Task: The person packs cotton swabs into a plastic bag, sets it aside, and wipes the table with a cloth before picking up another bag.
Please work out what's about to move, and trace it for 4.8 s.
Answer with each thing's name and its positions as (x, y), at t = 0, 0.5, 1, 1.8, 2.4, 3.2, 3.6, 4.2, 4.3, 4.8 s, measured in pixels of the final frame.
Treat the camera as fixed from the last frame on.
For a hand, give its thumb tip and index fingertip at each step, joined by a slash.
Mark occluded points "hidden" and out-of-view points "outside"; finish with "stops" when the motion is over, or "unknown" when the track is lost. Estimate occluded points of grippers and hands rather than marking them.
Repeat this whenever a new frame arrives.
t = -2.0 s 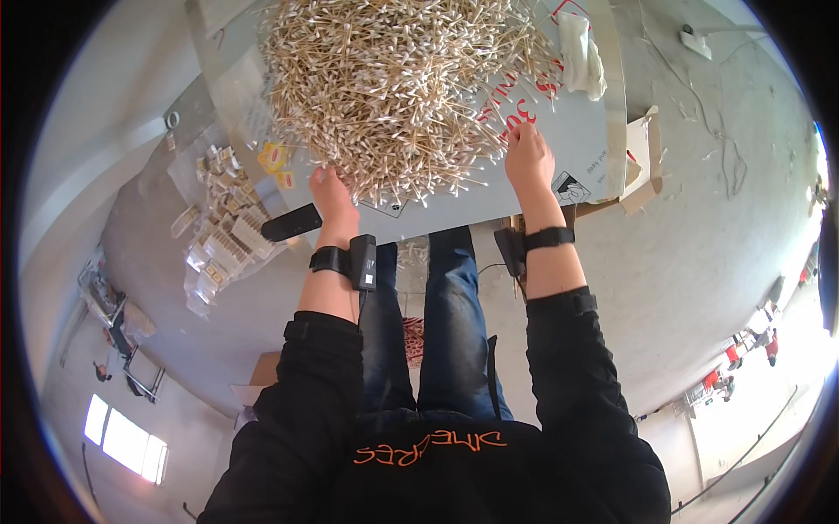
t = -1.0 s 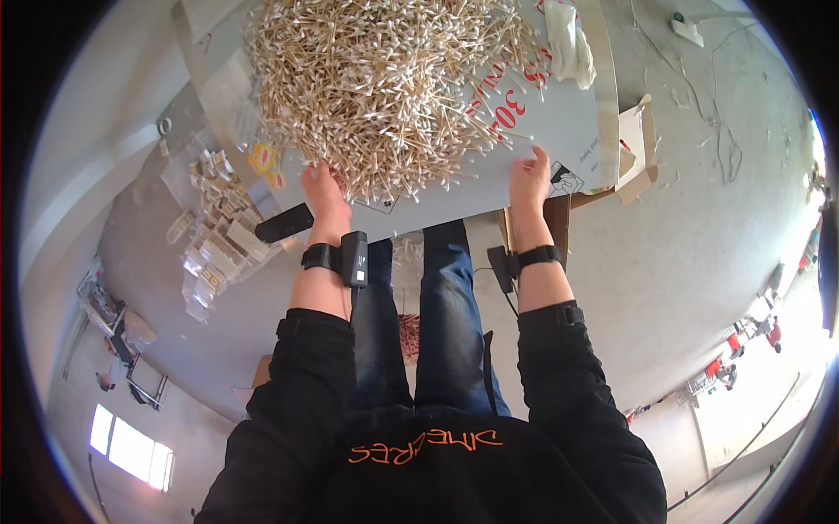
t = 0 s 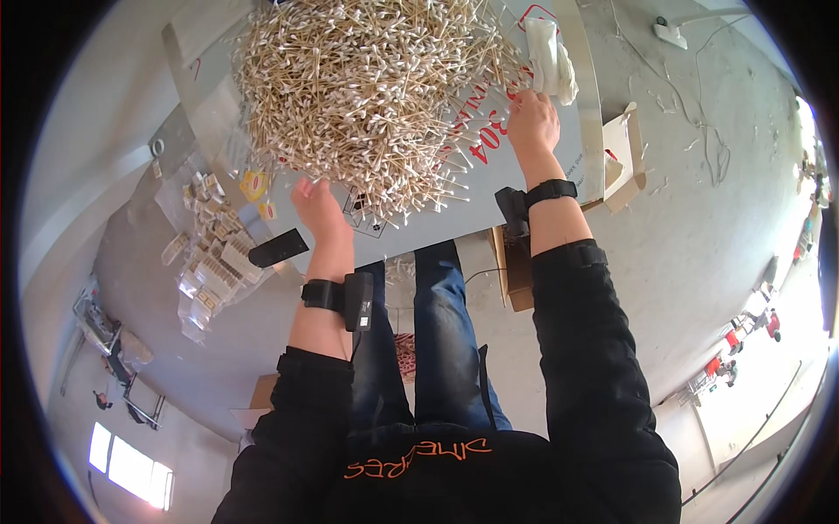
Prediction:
pile of cotton swabs: (367, 94) (369, 85) (368, 85) (369, 93) (358, 79) (361, 85) (356, 78) (358, 77) (352, 76) (359, 82)
single cotton swab: (519, 94) (517, 186) hidden hidden hidden hidden hidden hidden hidden hidden
left hand: (325, 176)/(309, 174) (406, 98)/(381, 55) (387, 98)/(372, 77) (330, 123)/(306, 115) (337, 118)/(336, 113) (309, 145)/(317, 146) (319, 129)/(337, 117) (323, 135)/(339, 118) (320, 136)/(323, 118) (310, 132)/(277, 110)
right hand: (517, 109)/(519, 104) (516, 200)/(519, 202) (530, 206)/(533, 203) (457, 92)/(460, 50) (386, 129)/(372, 96) (396, 102)/(416, 73) (379, 119)/(380, 83) (337, 145)/(330, 116) (353, 140)/(339, 108) (447, 83)/(460, 62)

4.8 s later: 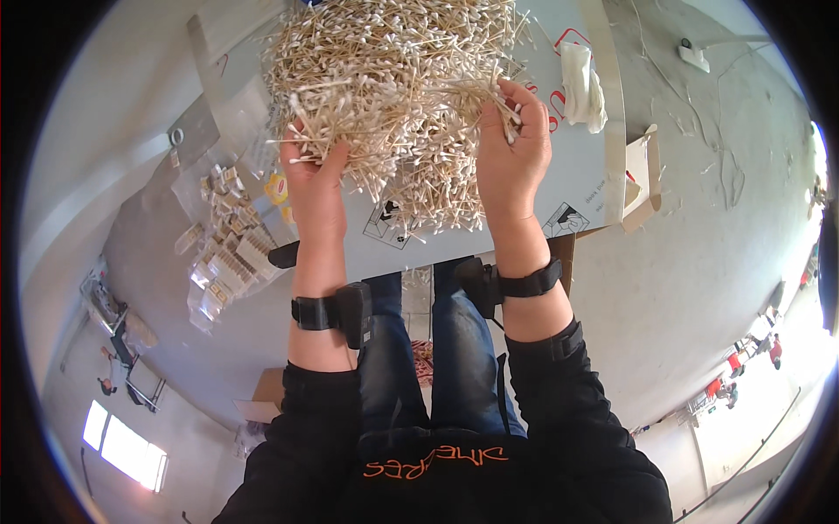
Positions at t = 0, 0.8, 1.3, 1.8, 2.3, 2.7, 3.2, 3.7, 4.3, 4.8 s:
pile of cotton swabs: (391, 94) (409, 99) (404, 86) (403, 98) (410, 104) (404, 99) (398, 98) (393, 107) stops
left hand: (342, 146)/(308, 119) (363, 176)/(351, 171) (400, 153)/(385, 141) (356, 128)/(347, 110) (347, 214)/(335, 209) (400, 191)/(395, 184) (371, 156)/(365, 145) (330, 175)/(321, 162) (420, 188)/(416, 183) (342, 169)/(340, 158)
right hand: (485, 110)/(500, 89) (500, 145)/(510, 134) (458, 140)/(464, 126) (467, 115)/(470, 80) (515, 198)/(518, 191) (441, 177)/(438, 176) (417, 161)/(412, 152) (517, 150)/(518, 140) (424, 190)/(422, 183) (457, 174)/(448, 164)

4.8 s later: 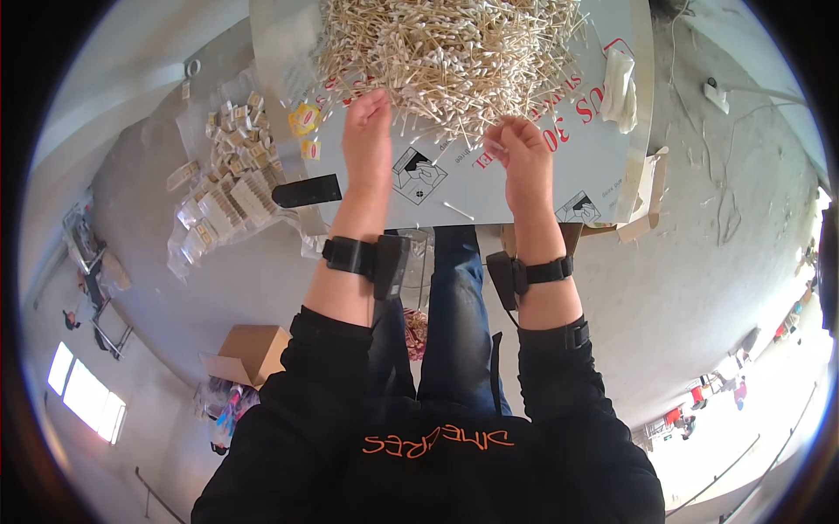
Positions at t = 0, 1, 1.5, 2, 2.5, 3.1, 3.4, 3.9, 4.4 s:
white cloth: (619, 89) (619, 89) (622, 81) (630, 111) (532, 171) (486, 135) (433, 147) (430, 134) (381, 156)
single cotton swab: (459, 211) (442, 176) hidden hidden hidden hidden hidden hidden hidden
left hand: (387, 106)/(385, 96) (439, 176)/(445, 168) (460, 165)/(469, 156) (469, 131)/(472, 122) (478, 147)/(487, 147) (487, 106)/(499, 102) (406, 133)/(421, 126) (343, 230)/(351, 222) (351, 207)/(362, 199)
right hand: (500, 136)/(491, 126) (550, 156)/(557, 148) (615, 95)/(644, 88) (624, 126)/(641, 118) (528, 189)/(549, 168) (488, 160)/(488, 131) (436, 172)/(425, 148) (444, 157)/(433, 128) (407, 173)/(388, 150)

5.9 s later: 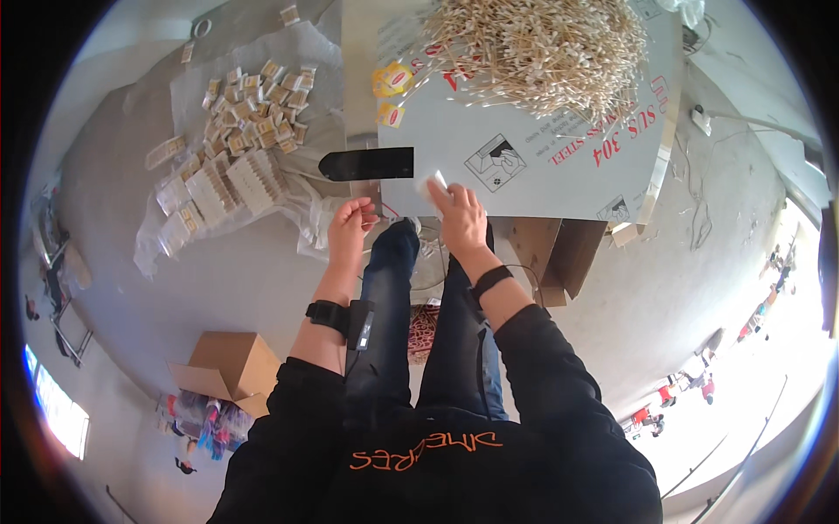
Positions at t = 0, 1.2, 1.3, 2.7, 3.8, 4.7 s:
white cloth: (434, 186) (585, 159) (582, 159) (596, 172) (639, 123) (651, 127)
left hand: (358, 208)/(369, 201) (555, 144)/(561, 137) (554, 136)/(561, 130) (561, 122)/(553, 121) (554, 178)/(543, 191) (546, 139)/(532, 166)
right hand: (439, 217)/(420, 192) (599, 182)/(598, 157) (593, 181)/(590, 156) (604, 196)/(604, 178) (651, 135)/(652, 120) (639, 148)/(640, 144)

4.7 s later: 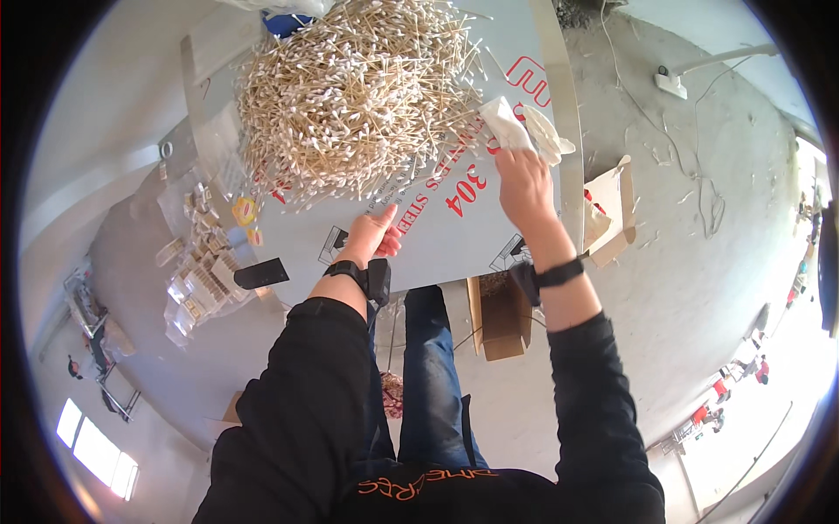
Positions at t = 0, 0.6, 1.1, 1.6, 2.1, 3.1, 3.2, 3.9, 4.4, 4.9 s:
pile of cotton swabs: (357, 100) (357, 100) (354, 103) (329, 117) (309, 133) stops
left hand: (396, 205)/(395, 235) (398, 204)/(399, 235) (402, 203)/(402, 234) (402, 203)/(404, 233) (391, 211)/(398, 238) (299, 365)/(301, 354) (296, 365)/(297, 352) (301, 433)/(283, 395) (296, 507)/(276, 470) unknown
right hand: (506, 170)/(503, 164) (522, 287)/(525, 281) (357, 146)/(324, 127) (379, 112)/(370, 98) (412, 172)/(413, 144) (472, 347)/(474, 327) (476, 353)/(478, 333) (482, 374)/(469, 354) (444, 515)/(414, 496) unknown

